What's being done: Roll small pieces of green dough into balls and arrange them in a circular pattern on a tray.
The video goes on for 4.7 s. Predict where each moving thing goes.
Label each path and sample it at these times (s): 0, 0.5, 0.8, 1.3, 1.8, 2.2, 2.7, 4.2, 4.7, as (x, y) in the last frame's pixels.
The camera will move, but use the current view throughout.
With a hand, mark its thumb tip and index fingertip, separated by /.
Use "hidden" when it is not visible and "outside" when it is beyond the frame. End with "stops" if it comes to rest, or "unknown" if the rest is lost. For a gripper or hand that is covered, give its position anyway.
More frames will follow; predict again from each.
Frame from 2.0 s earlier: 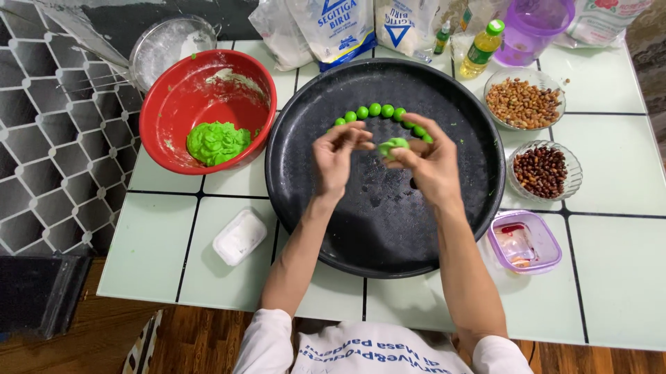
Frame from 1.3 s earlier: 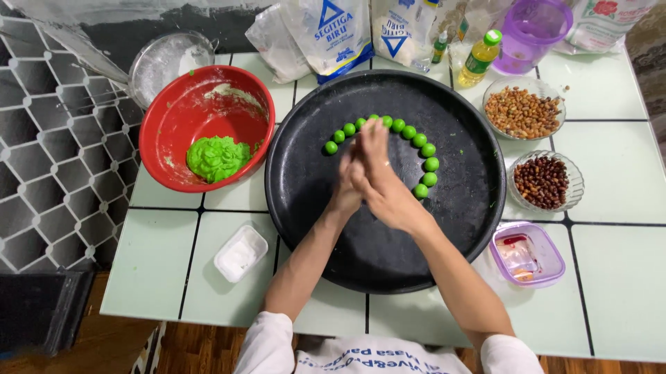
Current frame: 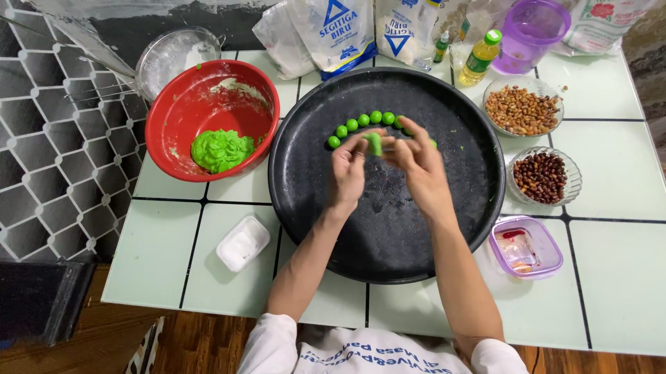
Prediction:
small piece of green dough: (375, 144) (386, 147) (364, 128) (385, 151) (367, 134) (386, 151) (363, 139) (403, 172) hidden
left hand: (366, 139)/(381, 131) (362, 136)/(381, 131) (365, 136)/(369, 118) (391, 149)/(384, 124) (358, 134)/(367, 120) (390, 149)/(395, 135) (359, 130)/(362, 117) (401, 174)/(412, 141) (405, 200)/(404, 131)
right hand: (397, 145)/(399, 118) (394, 152)/(398, 120) (378, 149)/(377, 121) (385, 158)/(392, 121) (400, 150)/(384, 127) (390, 156)/(398, 123) (389, 153)/(377, 127) (419, 123)/(421, 95) (405, 139)/(424, 101)

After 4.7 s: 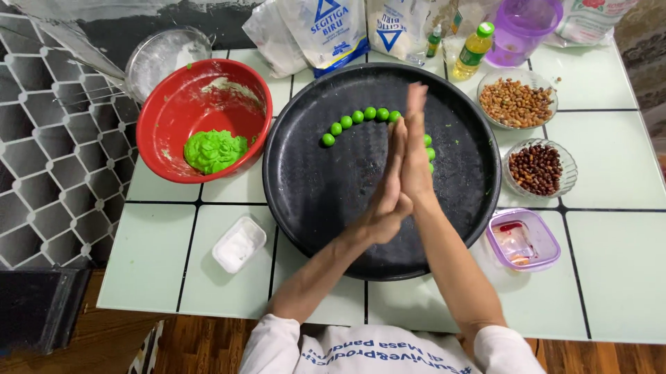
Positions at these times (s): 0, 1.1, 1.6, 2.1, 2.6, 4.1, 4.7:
small piece of green dough: hidden (367, 181) (374, 164) (375, 184) (378, 182) hidden hidden
left hand: (400, 195)/(398, 125) (335, 141)/(351, 82) (381, 164)/(384, 152) (385, 188)/(378, 184) (390, 185)/(374, 167) (331, 125)/(386, 110) (324, 128)/(371, 111)
right hand: (398, 133)/(417, 94) (391, 178)/(399, 126) (513, 181)/(513, 158) (479, 237)/(495, 194) (471, 246)/(481, 201) (389, 205)/(375, 170) (384, 202)/(365, 167)

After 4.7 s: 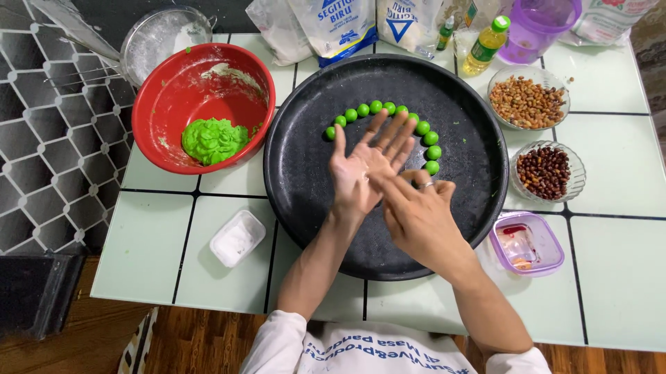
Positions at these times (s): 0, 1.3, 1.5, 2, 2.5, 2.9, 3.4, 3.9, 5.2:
small piece of green dough: hidden (367, 172) (372, 177) hidden hidden hidden (375, 192) (377, 195) (361, 174)
left hand: (331, 124)/(382, 107) (335, 128)/(371, 111) (337, 130)/(376, 111) (321, 198)/(336, 129) (344, 168)/(366, 118) (327, 135)/(382, 101) (348, 134)/(411, 121) (346, 132)/(404, 118) (311, 129)/(372, 103)
right hand: (392, 204)/(374, 167) (377, 170)/(367, 141) (372, 156)/(371, 115) (329, 173)/(346, 107) (318, 193)/(337, 127) (322, 211)/(326, 139) (362, 144)/(390, 90) (368, 138)/(393, 85) (396, 140)/(390, 115)

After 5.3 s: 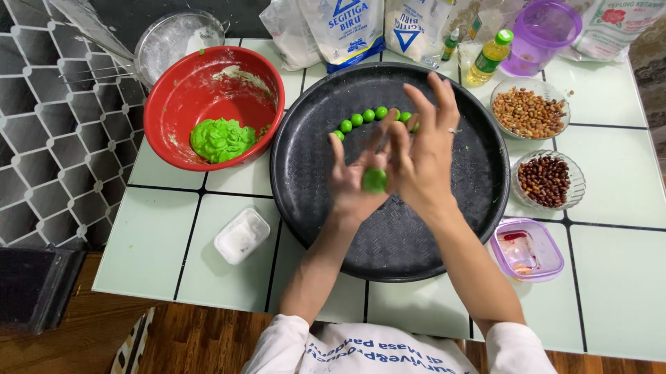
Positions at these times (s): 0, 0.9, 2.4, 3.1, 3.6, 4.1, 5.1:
small piece of green dough: (375, 181) (382, 189) (374, 179) (375, 181) (375, 175) (379, 174) (404, 161)
left hand: (327, 133)/(392, 110) (357, 128)/(400, 121) (361, 134)/(390, 125) (363, 134)/(394, 127) (356, 133)/(389, 128) (349, 135)/(396, 124) (399, 168)/(403, 155)
right hand: (394, 127)/(403, 89) (368, 138)/(381, 98) (433, 147)/(418, 138) (378, 195)/(372, 178) (377, 190)/(373, 178) (390, 179)/(392, 158) (410, 164)/(411, 147)

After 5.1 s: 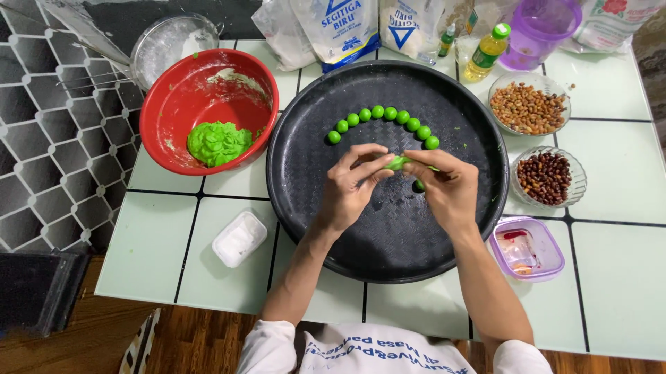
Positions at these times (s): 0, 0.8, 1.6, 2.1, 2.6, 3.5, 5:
small piece of green dough: (398, 163) (388, 159) (388, 138) (386, 132) (385, 131) (390, 132) (374, 121)
left hand: (392, 171)/(396, 157) (388, 167)/(389, 150) (387, 146)/(387, 130) (381, 132)/(381, 119) (387, 136)/(383, 115) (385, 134)/(384, 116) (376, 128)/(373, 104)
right hand: (404, 166)/(404, 149) (394, 168)/(393, 146) (394, 145)/(398, 128) (392, 139)/(399, 116) (392, 140)/(392, 122) (387, 145)/(398, 117) (380, 139)/(376, 113)

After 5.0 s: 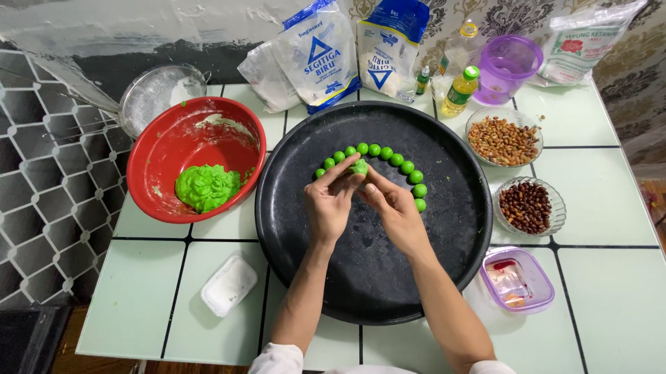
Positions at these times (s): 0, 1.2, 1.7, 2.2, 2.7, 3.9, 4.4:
small piece of green dough: (359, 167) (341, 168) (331, 170) (334, 181) (381, 204) (382, 199) hidden
left hand: (361, 174)/(356, 152) (332, 160)/(351, 146) (315, 158)/(345, 145) (330, 163)/(342, 148) (378, 196)/(383, 156) (369, 188)/(394, 168) (358, 177)/(349, 143)
right hand: (366, 184)/(360, 159) (345, 215)/(345, 172) (348, 213)/(346, 175) (350, 213)/(345, 177) (386, 179)/(391, 149) (390, 177)/(406, 142) (348, 204)/(365, 166)

